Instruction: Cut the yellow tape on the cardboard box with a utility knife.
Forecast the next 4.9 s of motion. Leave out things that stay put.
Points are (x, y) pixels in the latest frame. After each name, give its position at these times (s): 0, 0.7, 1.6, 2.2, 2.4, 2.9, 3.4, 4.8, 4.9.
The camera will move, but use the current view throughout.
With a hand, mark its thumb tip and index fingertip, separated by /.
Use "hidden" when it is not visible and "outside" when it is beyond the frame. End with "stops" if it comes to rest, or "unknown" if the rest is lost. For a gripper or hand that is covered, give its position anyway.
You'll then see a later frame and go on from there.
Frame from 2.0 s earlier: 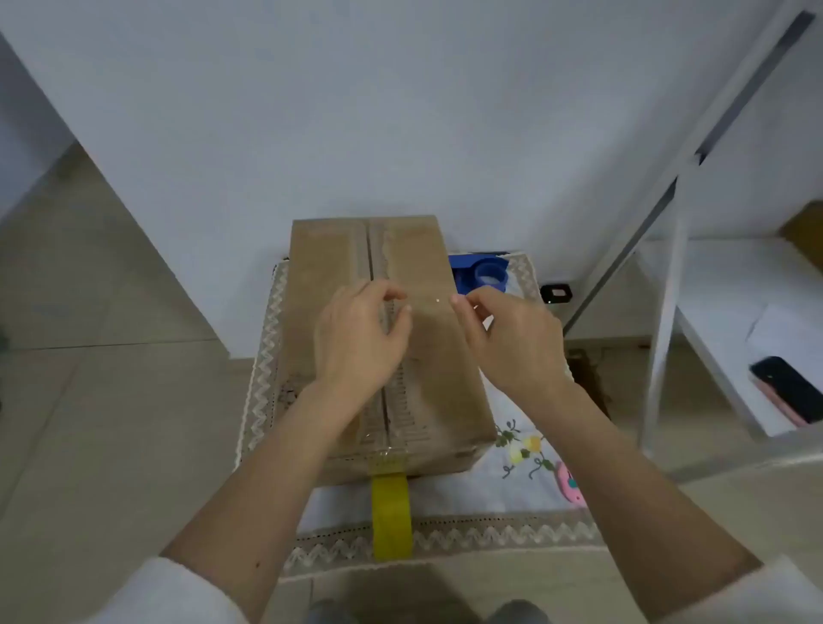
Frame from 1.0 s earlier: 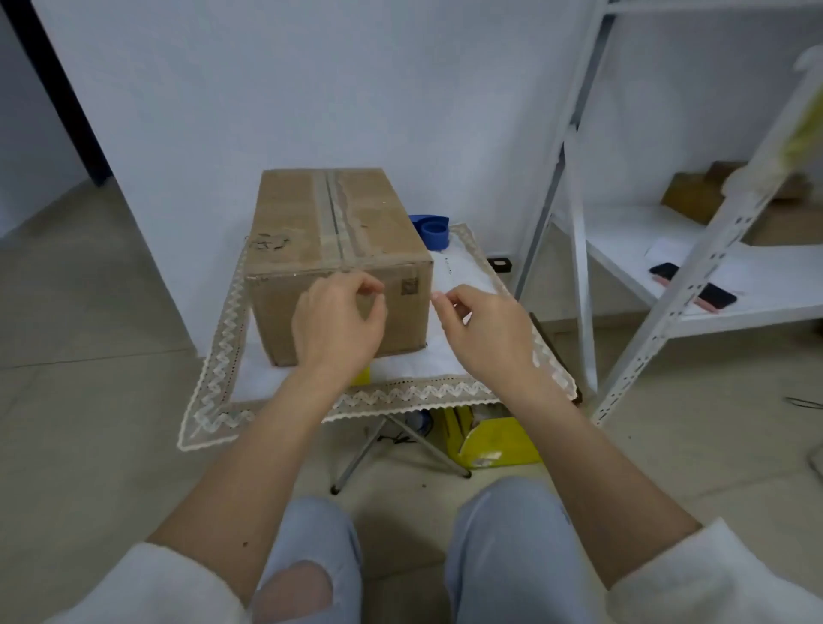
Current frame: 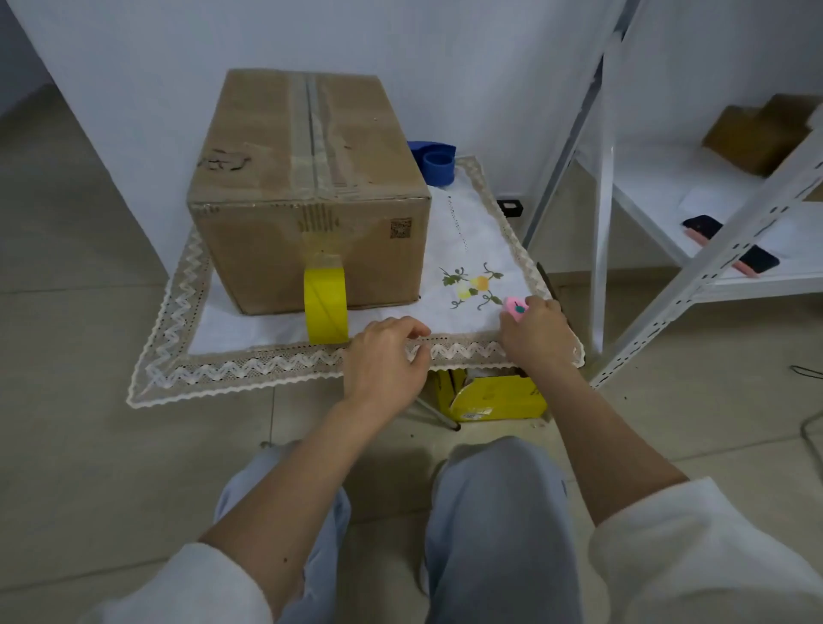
yellow tape roll: (325, 305) (325, 305) (328, 304) (337, 306) (342, 303) (344, 305) stops
small pink utility knife: (516, 308) (472, 307) (405, 310) (337, 256) (327, 256) (318, 260) (315, 261) (326, 260) (330, 263)
left hand: (423, 340)/(427, 328) (423, 335)/(429, 323) (312, 304)/(296, 286) (311, 274)/(325, 296) (312, 276)/(325, 298) (313, 275)/(322, 301) (311, 274)/(326, 305) stops
right hand: (509, 311)/(530, 302) (473, 295)/(470, 289) (404, 303)/(387, 293) (333, 251)/(330, 242) (321, 249)/(325, 243) (316, 259)/(321, 256) (314, 253)/(319, 254) (339, 265)/(330, 262) (348, 270)/(336, 265)

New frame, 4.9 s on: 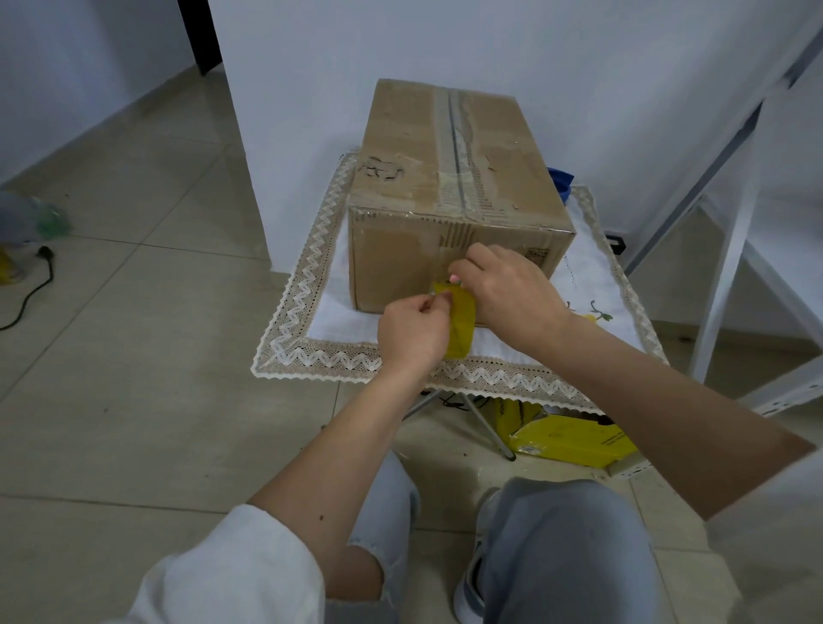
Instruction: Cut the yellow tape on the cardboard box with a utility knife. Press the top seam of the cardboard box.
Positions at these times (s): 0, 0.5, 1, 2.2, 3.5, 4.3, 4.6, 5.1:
yellow tape roll: (459, 322) (459, 322) (444, 332) (566, 330) (549, 317) (572, 318) stops
small pink utility knife: (455, 278) (454, 277) (454, 276) (648, 347) (620, 353) stops
left hand: (443, 288)/(444, 324) (445, 290)/(448, 323) (434, 301)/(437, 330) (607, 349)/(604, 326) (573, 339)/(590, 319) (461, 225)/(478, 207) (432, 202)/(445, 177) (454, 214)/(455, 199)
right hand: (473, 289)/(464, 282) (466, 283)/(462, 282) (461, 276)/(460, 275) (653, 345)/(647, 335) (629, 355)/(634, 346) (526, 273)/(522, 266) (494, 234)/(496, 215) (469, 230)/(474, 207)

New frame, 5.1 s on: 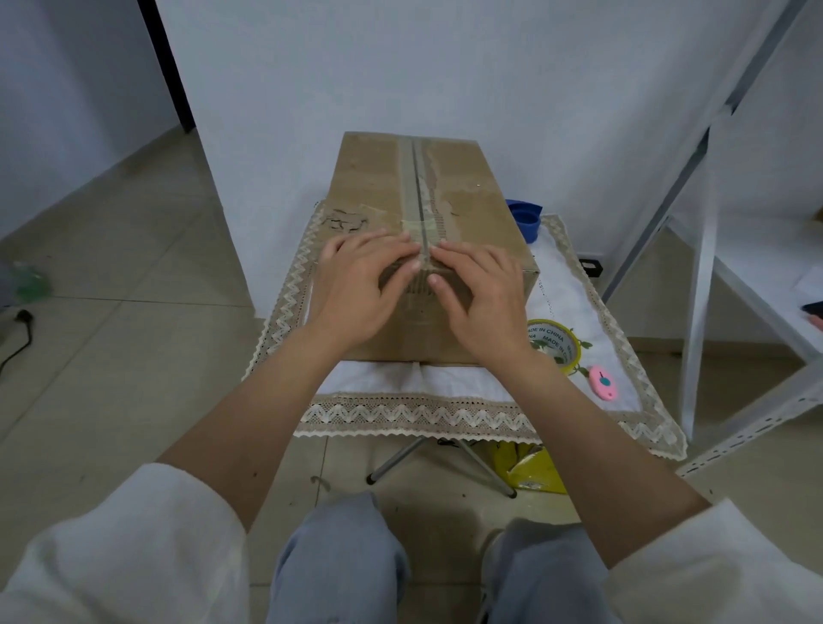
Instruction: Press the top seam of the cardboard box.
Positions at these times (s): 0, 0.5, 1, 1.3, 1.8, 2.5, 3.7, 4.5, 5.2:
left hand: (416, 260)/(417, 244) (424, 284)/(412, 247) (423, 285)/(412, 247) (425, 291)/(412, 249) (426, 296)/(412, 248) (422, 311)/(410, 249) (422, 326)/(410, 250) (412, 314)/(412, 251) (393, 335)/(411, 253)
right hand: (433, 274)/(436, 251) (429, 288)/(439, 252) (425, 303)/(441, 251) (423, 324)/(439, 252) (423, 309)/(439, 251) (419, 315)/(440, 252) (429, 322)/(441, 254) (445, 309)/(441, 251) (451, 330)/(442, 250)

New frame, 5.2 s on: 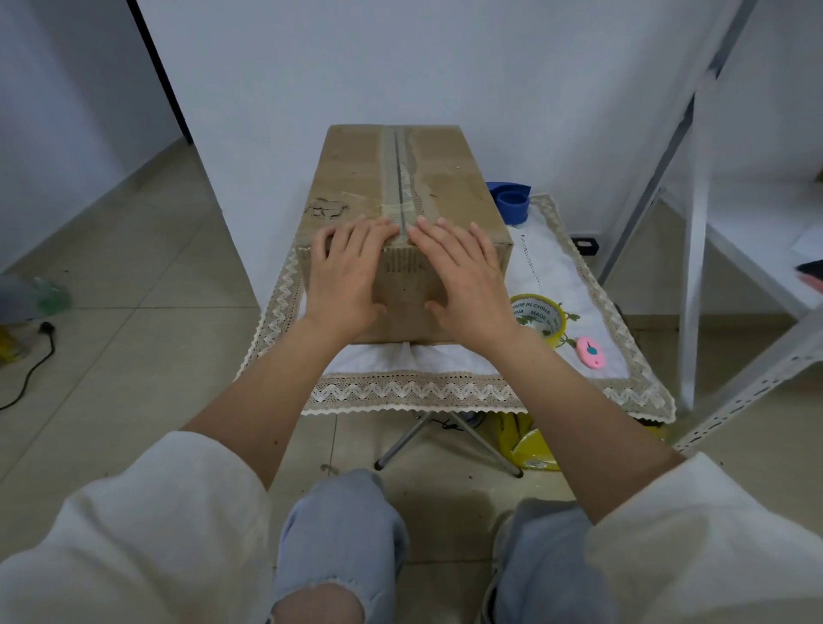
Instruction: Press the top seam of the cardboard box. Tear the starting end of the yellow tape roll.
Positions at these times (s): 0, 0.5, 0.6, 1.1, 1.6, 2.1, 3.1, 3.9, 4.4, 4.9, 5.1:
yellow tape roll: (535, 320) (535, 320) (535, 320) (536, 310) (560, 296) (555, 287) (548, 292) (544, 295) (545, 302) stops
left hand: (376, 313)/(387, 233) (509, 322)/(533, 300) (525, 341)/(542, 313) (558, 330)/(552, 322) (573, 317)/(567, 306) (571, 315)/(568, 302) (565, 307)/(561, 291) (566, 311)/(566, 299) (568, 311)/(566, 303) (566, 308)/(572, 286) (563, 305)/(569, 289)
right hand: (432, 306)/(416, 228) (563, 286)/(560, 272) (582, 291)/(576, 281) (592, 294)/(589, 288) (600, 281)/(573, 294) (574, 288)/(563, 279) (570, 292)/(572, 287) (573, 294)/(574, 287) (580, 293)/(573, 295) (575, 296)/(570, 297) (577, 293)/(579, 282)

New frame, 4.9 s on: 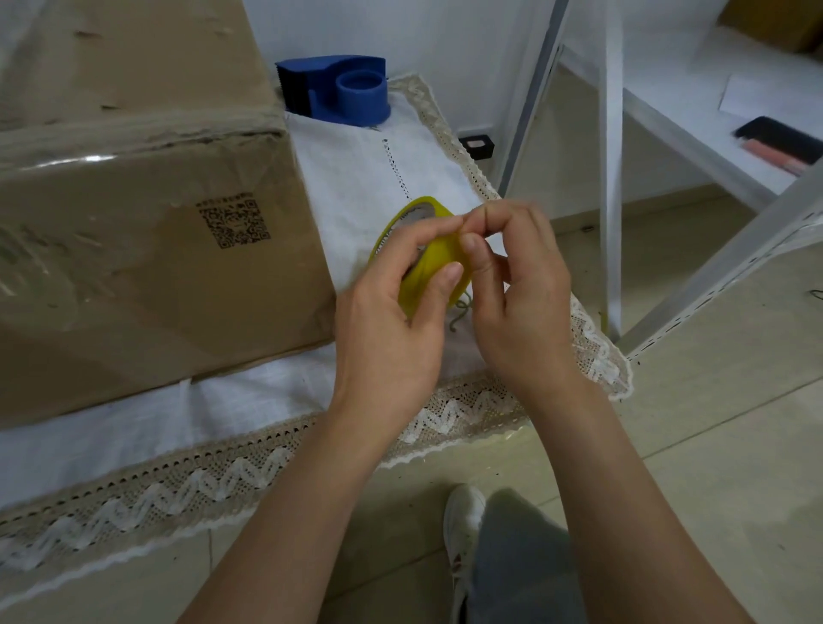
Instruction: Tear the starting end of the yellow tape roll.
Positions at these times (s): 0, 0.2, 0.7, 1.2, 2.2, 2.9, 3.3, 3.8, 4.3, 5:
yellow tape roll: (422, 257) (427, 257) (440, 262) (436, 259) (433, 267) (444, 264) (425, 258) (443, 270) (439, 258) (429, 267)
left hand: (458, 263)/(461, 218) (450, 257)/(457, 224) (461, 268)/(437, 216) (455, 257)/(449, 262) (444, 244)/(444, 266) (461, 255)/(458, 267) (443, 236)/(437, 261) (460, 261)/(457, 215) (461, 253)/(455, 224) (446, 250)/(445, 221)
right hand: (471, 234)/(462, 238) (473, 229)/(473, 207) (450, 252)/(451, 215) (463, 233)/(466, 219) (464, 238)/(472, 208) (492, 228)/(484, 225) (489, 232)/(479, 226) (504, 221)/(497, 218) (492, 217)/(490, 211) (463, 221)/(456, 219)

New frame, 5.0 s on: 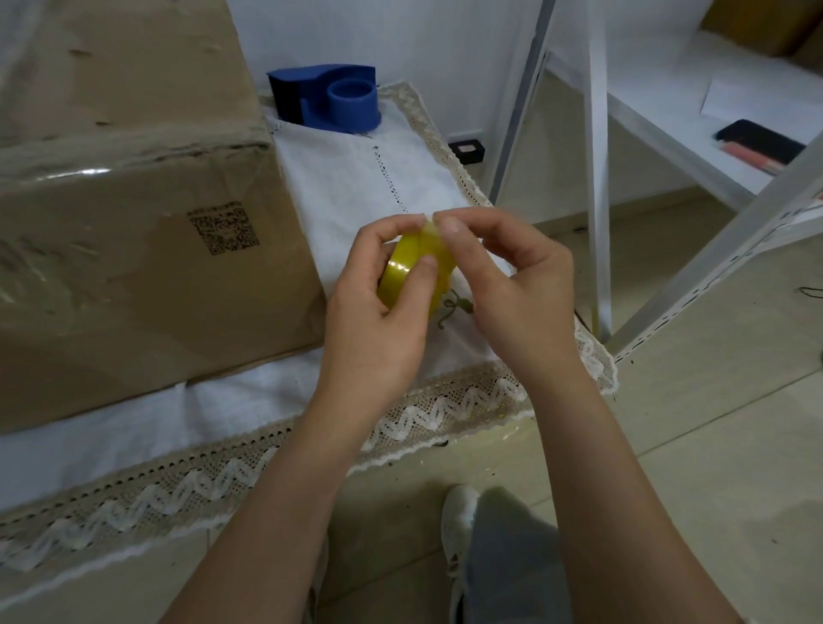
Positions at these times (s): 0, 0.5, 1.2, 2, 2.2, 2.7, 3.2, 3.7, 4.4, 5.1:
yellow tape roll: (415, 270) (407, 270) (427, 280) (426, 283) (430, 283) (435, 278) (438, 275) (435, 265) (436, 263) (430, 255)
left hand: (431, 253)/(430, 225) (419, 241)/(415, 214) (431, 229)/(429, 249) (412, 221)/(425, 251) (415, 229)/(431, 251) (435, 246)/(440, 237) (432, 245)/(431, 232) (435, 248)/(395, 202) (437, 252)/(400, 210) (430, 255)/(439, 232)
right hand: (447, 225)/(440, 223) (437, 232)/(427, 231) (449, 218)/(452, 213) (442, 229)/(448, 196) (434, 239)/(448, 193) (446, 233)/(452, 213) (457, 222)/(455, 215) (453, 224)/(450, 220) (455, 218)/(462, 206) (447, 230)/(459, 217)

